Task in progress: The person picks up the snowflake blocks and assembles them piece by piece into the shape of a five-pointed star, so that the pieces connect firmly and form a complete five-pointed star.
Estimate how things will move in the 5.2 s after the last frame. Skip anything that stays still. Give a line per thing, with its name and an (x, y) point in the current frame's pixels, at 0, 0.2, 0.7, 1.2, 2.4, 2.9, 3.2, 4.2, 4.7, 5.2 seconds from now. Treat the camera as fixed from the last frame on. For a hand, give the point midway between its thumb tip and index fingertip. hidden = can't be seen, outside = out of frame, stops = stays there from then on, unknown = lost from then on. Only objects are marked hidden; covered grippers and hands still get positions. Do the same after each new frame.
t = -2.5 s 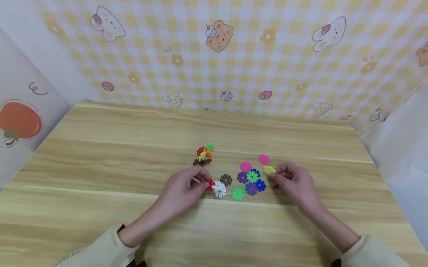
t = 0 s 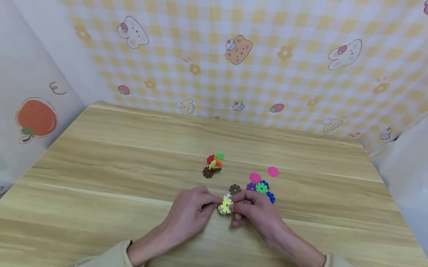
red and white snowflake block pair: (220, 203) (221, 203) (223, 203) (226, 203) (228, 201) hidden hidden (219, 202) (208, 185) (204, 179)
yellow snowflake block: (226, 205) (225, 203) (228, 204) (233, 203) (234, 203) (229, 203) (233, 202) (225, 198) (212, 177) (211, 174)
left hand: (216, 206) (215, 203) (218, 204) (224, 204) (225, 203) (223, 201) (224, 202) (215, 201) (203, 182) (199, 178)
right hand: (227, 207) (227, 204) (228, 205) (233, 203) (235, 203) (230, 202) (233, 198) (249, 206) (278, 207) (280, 186)

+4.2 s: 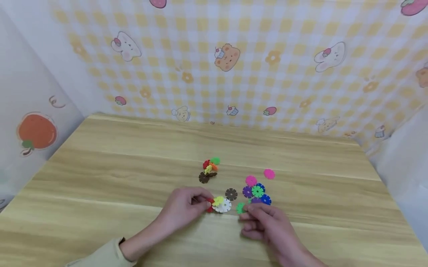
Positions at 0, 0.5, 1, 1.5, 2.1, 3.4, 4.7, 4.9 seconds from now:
red and white snowflake block pair: (213, 205) (203, 189) (200, 183) stops
yellow snowflake block: (219, 202) (206, 182) (206, 178) stops
pink snowflake block: (269, 174) (269, 174) (269, 174) (269, 174) (271, 176) (258, 213) (241, 213) (241, 214)
left hand: (209, 205) (198, 186) (194, 183) (209, 208) (223, 208) (220, 204) (229, 211) (229, 213)
right hand: (244, 209) (273, 209) (275, 188) (269, 178) (271, 180) (257, 216) (244, 214) (243, 215)

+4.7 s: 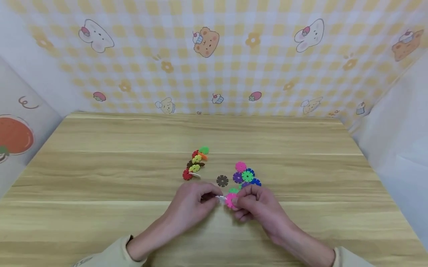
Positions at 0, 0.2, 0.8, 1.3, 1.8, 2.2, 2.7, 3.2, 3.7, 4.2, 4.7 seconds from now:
white snowflake block: (221, 198) (221, 199) (218, 206) (210, 205) (210, 202) (209, 201) (209, 198) (210, 196) (215, 197) (213, 198) hidden
pink snowflake block: (231, 201) (231, 202) (227, 207) (218, 206) (218, 202) (218, 201) (217, 200) (219, 196) (222, 203) hidden hidden
green snowflake block: (247, 176) (247, 176) (247, 176) (247, 176) (247, 176) (248, 176) (252, 173) (233, 188) (224, 193) (221, 197) (214, 200)
left hand: (219, 200) (219, 202) (216, 206) (208, 207) (208, 204) (207, 203) (205, 201) (208, 199) (213, 198) (210, 202) (205, 204)
right hand: (234, 201) (233, 202) (229, 207) (261, 190) (244, 180) (247, 179) (254, 175) (234, 191) (225, 196) (222, 199) (215, 202)

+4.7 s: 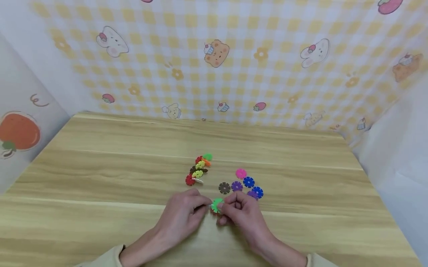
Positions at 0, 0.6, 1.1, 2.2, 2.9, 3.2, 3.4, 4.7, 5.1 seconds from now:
red and white snowflake block pair: (192, 180) (192, 180) (192, 180) (199, 190) (195, 186) stops
pink snowflake block: hidden hidden (205, 202) (203, 205) hidden hidden hidden (192, 193) (192, 193)
green snowflake block: (217, 205) (215, 208) (203, 194) (203, 198) stops
left hand: (208, 209) (208, 210) (192, 197) (193, 203) (233, 216) (233, 210) stops
right hand: (218, 207) (214, 208) (242, 205) (260, 199) (260, 191) (259, 192) (260, 191) (263, 199) (266, 196)

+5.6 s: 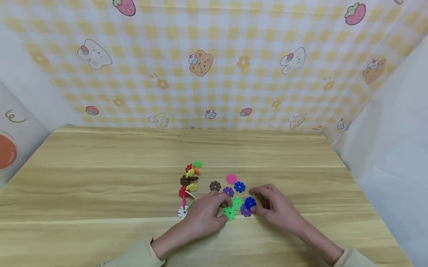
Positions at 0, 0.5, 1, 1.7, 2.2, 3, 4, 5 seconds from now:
green snowflake block: (230, 213) (229, 209) (231, 209) (228, 215) (225, 215) (214, 222) (207, 213) (208, 212)
blue snowflake block: (250, 202) (255, 198) (247, 206) (239, 214) (231, 216) (221, 222) (215, 216) (216, 217)
purple snowflake block: (246, 211) (246, 211) (246, 211) (246, 211) (246, 211) (246, 211) (241, 207) (221, 213)
left hand: (227, 216) (225, 214) (224, 210) (223, 217) (223, 212) (214, 223) (207, 214) (206, 212)
right hand: (250, 202) (256, 200) (250, 208) (240, 218) (233, 219) (241, 221) (243, 214) (228, 214)

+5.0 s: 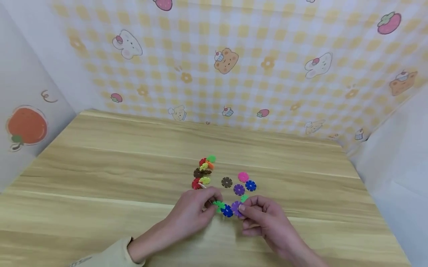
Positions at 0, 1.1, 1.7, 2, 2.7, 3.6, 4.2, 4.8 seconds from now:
green snowflake block: (220, 206) (229, 193) (229, 187) (223, 186) (205, 184) (213, 189) (217, 193) (216, 193)
blue snowflake block: (227, 211) (233, 199) (232, 193) (228, 192) (211, 192) (218, 197) (222, 202) (221, 202)
purple snowflake block: (237, 208) (239, 194) (234, 190) (229, 188) (211, 186) (220, 191) (225, 196) (223, 196)
blue snowflake block: (251, 185) (251, 185) (251, 185) (251, 185) (251, 185) (251, 186) (237, 194) (237, 194)
left hand: (218, 206) (226, 194) (224, 189) (221, 189) (204, 188) (211, 192) (215, 196) (215, 196)
right hand: (240, 211) (239, 197) (235, 188) (232, 186) (256, 184) (248, 190) (238, 196) (237, 198)

